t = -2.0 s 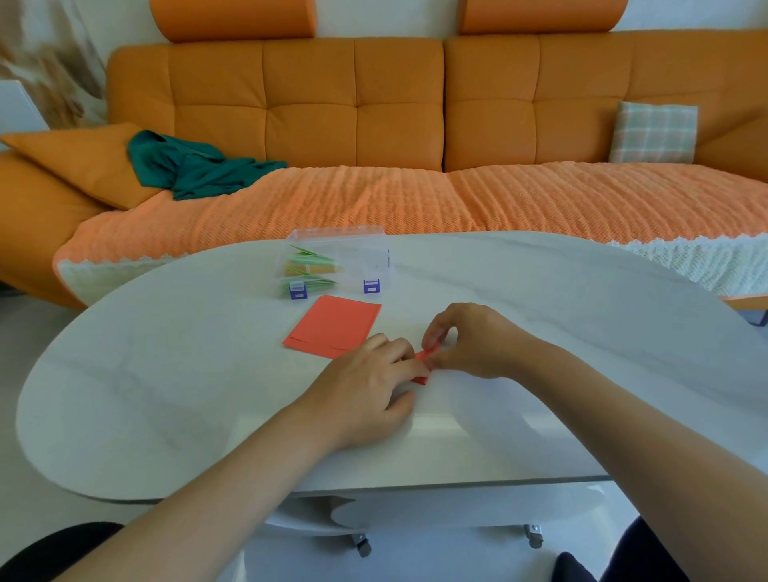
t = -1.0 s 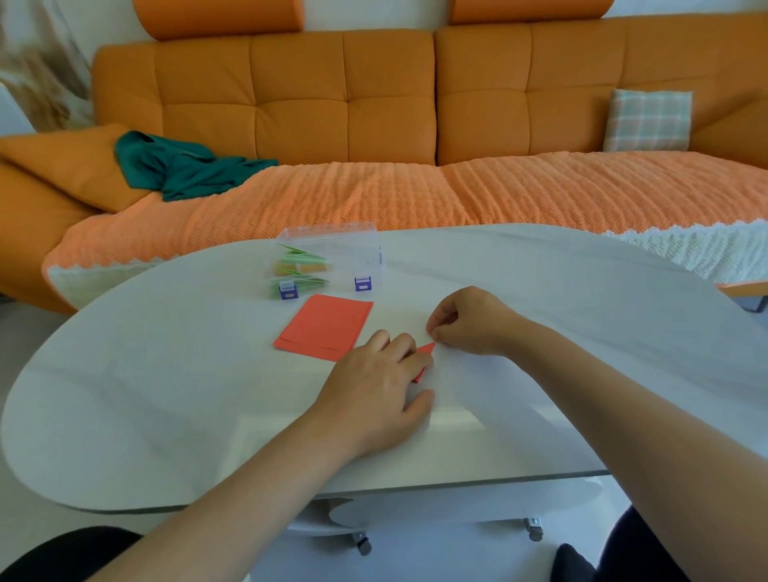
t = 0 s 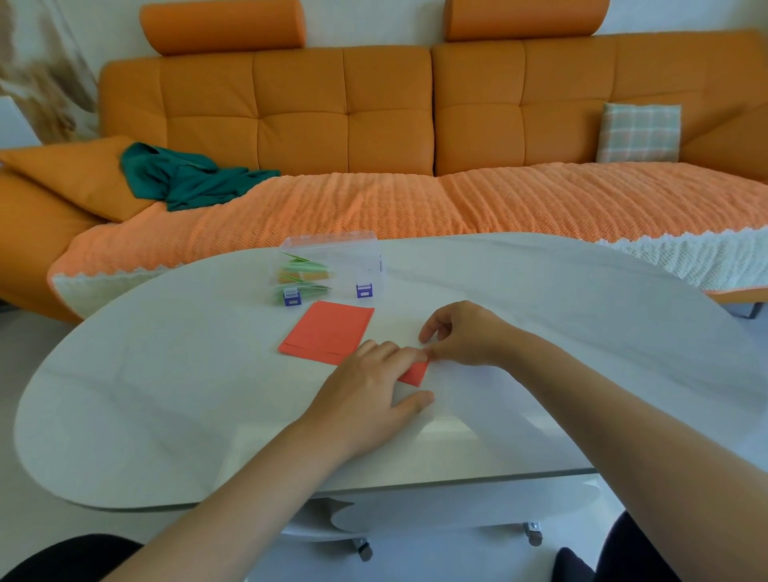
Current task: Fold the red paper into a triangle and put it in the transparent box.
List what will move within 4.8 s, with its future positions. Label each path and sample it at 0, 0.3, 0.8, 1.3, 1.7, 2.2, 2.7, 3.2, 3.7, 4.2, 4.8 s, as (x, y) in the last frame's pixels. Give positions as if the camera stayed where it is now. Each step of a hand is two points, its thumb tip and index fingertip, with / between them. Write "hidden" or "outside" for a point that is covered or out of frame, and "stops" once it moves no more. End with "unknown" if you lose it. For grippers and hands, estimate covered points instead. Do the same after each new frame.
red folded paper triangle: (413, 371) (416, 365) (408, 353) (401, 357) (388, 358) (378, 352) (397, 327) (393, 344) (402, 347) (397, 330) (361, 295)
left hand: (433, 392)/(427, 363) (428, 382)/(423, 369) (407, 355)/(411, 361) (391, 331)/(398, 342) (383, 337)/(384, 346) (374, 327)/(379, 339) (344, 323)/(351, 332) (389, 325)/(393, 338) (381, 337)/(390, 351) (374, 314)/(379, 313) (318, 308)/(305, 327)
right hand: (419, 354)/(421, 343) (436, 338)/(426, 342) (425, 350)/(414, 345) (415, 330)/(413, 342) (409, 336)/(408, 346) (396, 332)/(396, 339) (420, 311)/(422, 322) (404, 320)/(399, 329) (401, 312)/(397, 327) (400, 296)/(398, 311) (380, 292)/(381, 299)

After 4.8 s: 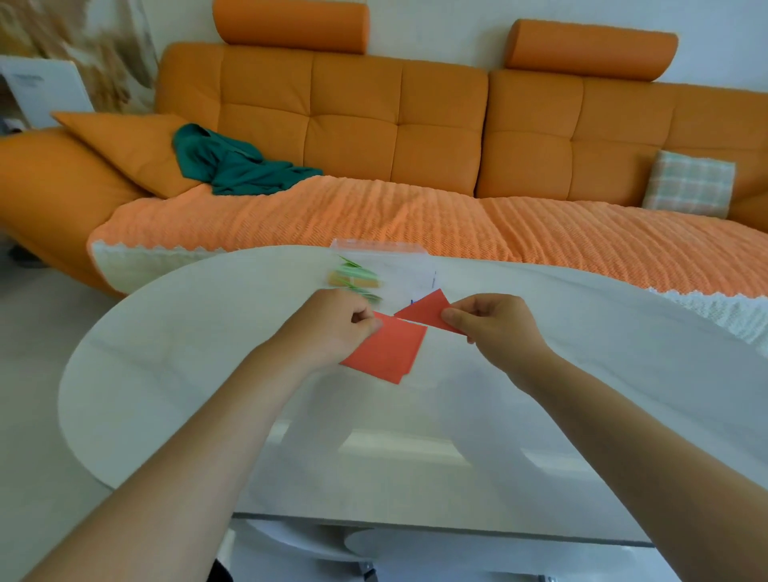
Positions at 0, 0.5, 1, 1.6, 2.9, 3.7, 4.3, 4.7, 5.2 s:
red folded paper triangle: (428, 312) (367, 270) (356, 292) (346, 284) stops
red paper sheet: (386, 347) (386, 347) (386, 347) (386, 347) (389, 344) (442, 358) (461, 361) (454, 355) (450, 361)
left hand: (379, 319)/(365, 337) (338, 291)/(333, 257) (325, 295)/(334, 283) (324, 289)/(320, 264) (373, 336)/(380, 340) (417, 362)/(430, 359) (464, 353)/(466, 359) (453, 336)/(453, 314) (449, 351)/(461, 326)
right hand: (446, 311)/(447, 319) (376, 259)/(381, 272) (357, 281)/(366, 285) (371, 277)/(345, 276) (409, 335)/(393, 339) (482, 340)/(481, 361) (492, 352)/(476, 352) (476, 347)/(473, 350) (473, 341)/(461, 333)

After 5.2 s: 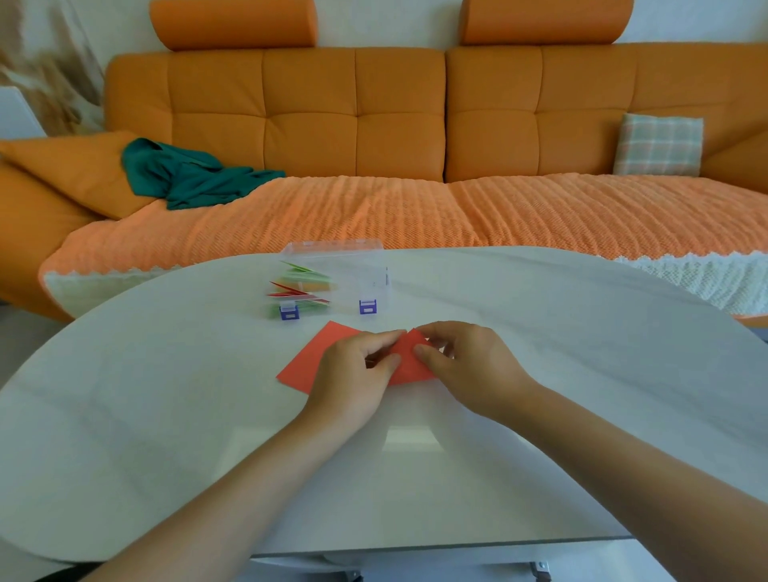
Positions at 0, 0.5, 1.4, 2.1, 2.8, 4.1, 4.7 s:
red paper sheet: (407, 361) (405, 371) (406, 369) (407, 363) (416, 391) stops
left hand: (396, 354)/(407, 326) (401, 348)/(409, 343) (400, 345)/(406, 326) (397, 340)/(404, 319) (405, 369)/(407, 364) (422, 440)/(419, 422) (433, 451)/(437, 411)
right hand: (419, 341)/(408, 333) (417, 345)/(396, 347) (417, 341)/(402, 358) (422, 333)/(404, 347) (417, 363)/(418, 377) (426, 373)/(430, 388) (449, 415)/(438, 418)

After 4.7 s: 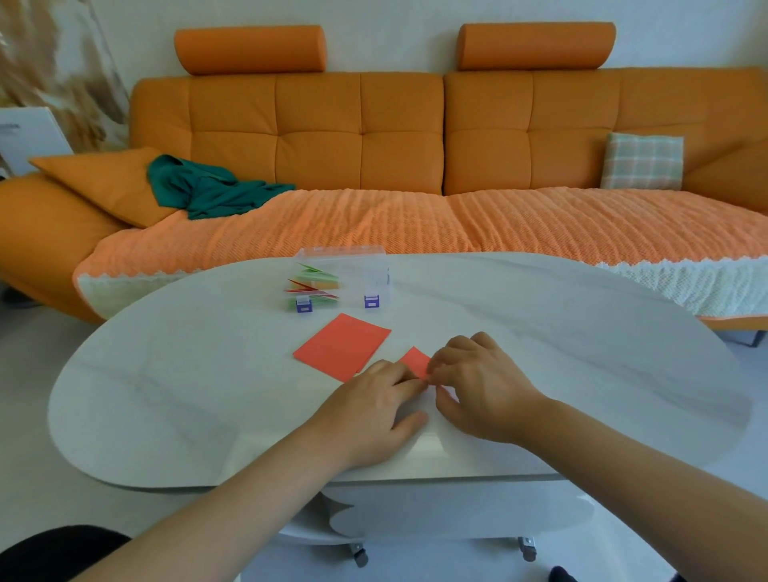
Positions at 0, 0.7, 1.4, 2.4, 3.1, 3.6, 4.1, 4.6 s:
red paper sheet: (415, 365) (410, 370) (404, 368) (407, 361) (401, 352) (390, 341) (386, 331) (389, 323)
left hand: (426, 410)/(430, 382) (373, 389)/(362, 411) (425, 421)/(408, 386) (400, 371)/(412, 362) (391, 338)/(399, 337) (379, 330)/(382, 338) (379, 322)/(383, 325) (362, 325)/(358, 332)
right hand: (439, 385)/(431, 390) (439, 386)/(436, 397) (429, 387)/(415, 389) (421, 377)/(410, 351) (414, 340)/(405, 344) (423, 327)/(423, 332) (407, 316)/(405, 317) (416, 306)/(412, 308)

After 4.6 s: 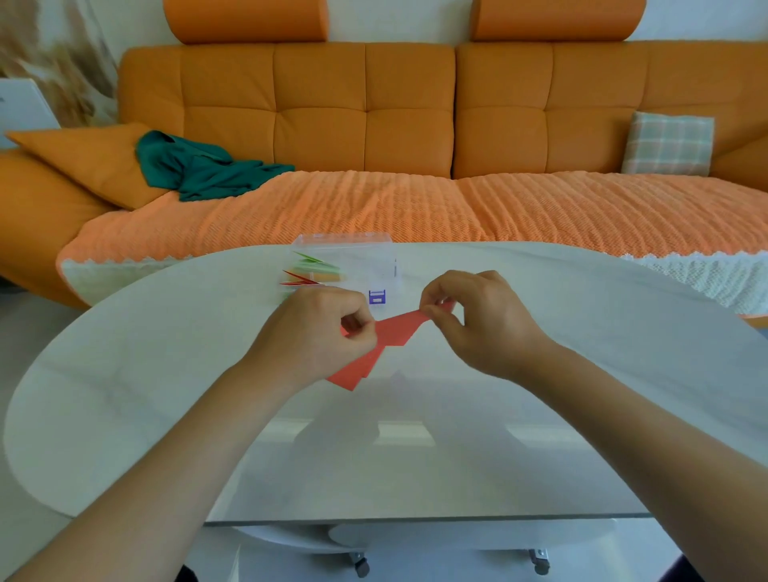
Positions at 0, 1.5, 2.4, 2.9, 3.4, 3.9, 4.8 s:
red paper sheet: (397, 326) (392, 306) (406, 324) (424, 349) (420, 382) (428, 375) (434, 373)
left hand: (366, 329)/(361, 338) (399, 321)/(396, 322) (392, 313)/(393, 300) (399, 347)/(409, 329) (403, 371)/(408, 372) (396, 382)/(418, 389) (423, 399)/(445, 379)
right hand: (429, 306)/(424, 309) (411, 313)/(416, 321) (414, 316)/(413, 325) (426, 335)/(426, 345) (418, 366)/(424, 370) (418, 369)/(423, 361) (437, 359)/(435, 351)

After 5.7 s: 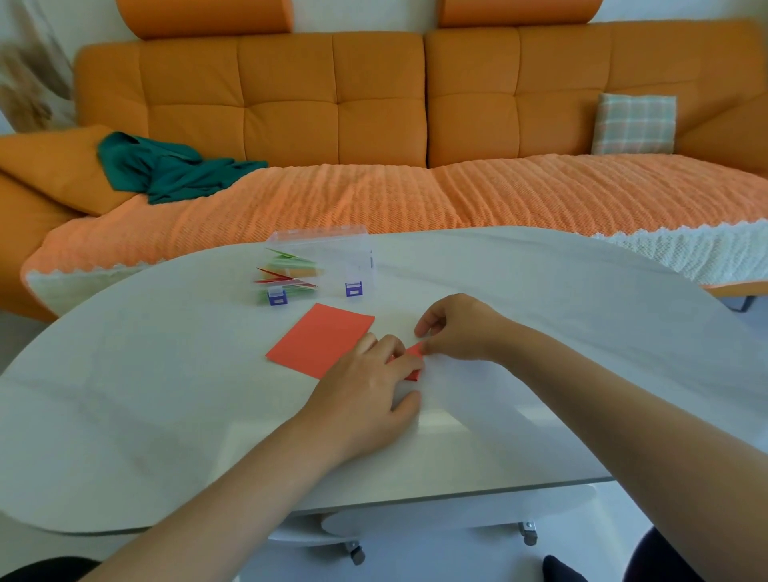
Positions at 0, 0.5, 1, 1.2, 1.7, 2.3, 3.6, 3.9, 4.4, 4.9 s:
red paper sheet: (413, 361) (410, 360) (409, 359) (412, 352) (389, 344) (386, 356) (395, 323) (371, 328) (381, 355) (401, 310)
left hand: (417, 384)/(424, 363) (417, 403)/(417, 386) (420, 363)/(409, 358) (399, 345)/(393, 362) (379, 313)/(393, 329) (380, 332)/(382, 345) (335, 328)/(342, 338) (362, 309)/(367, 313) (374, 331)/(371, 353) (348, 318)/(348, 330)
right hand: (414, 347)/(416, 337) (421, 342)/(415, 337) (431, 327)/(417, 334) (427, 333)/(408, 331) (403, 321)/(400, 332) (402, 328)/(404, 340) (417, 301)/(413, 315) (401, 307)/(397, 321) (383, 323)/(381, 333) (408, 279)/(403, 293)

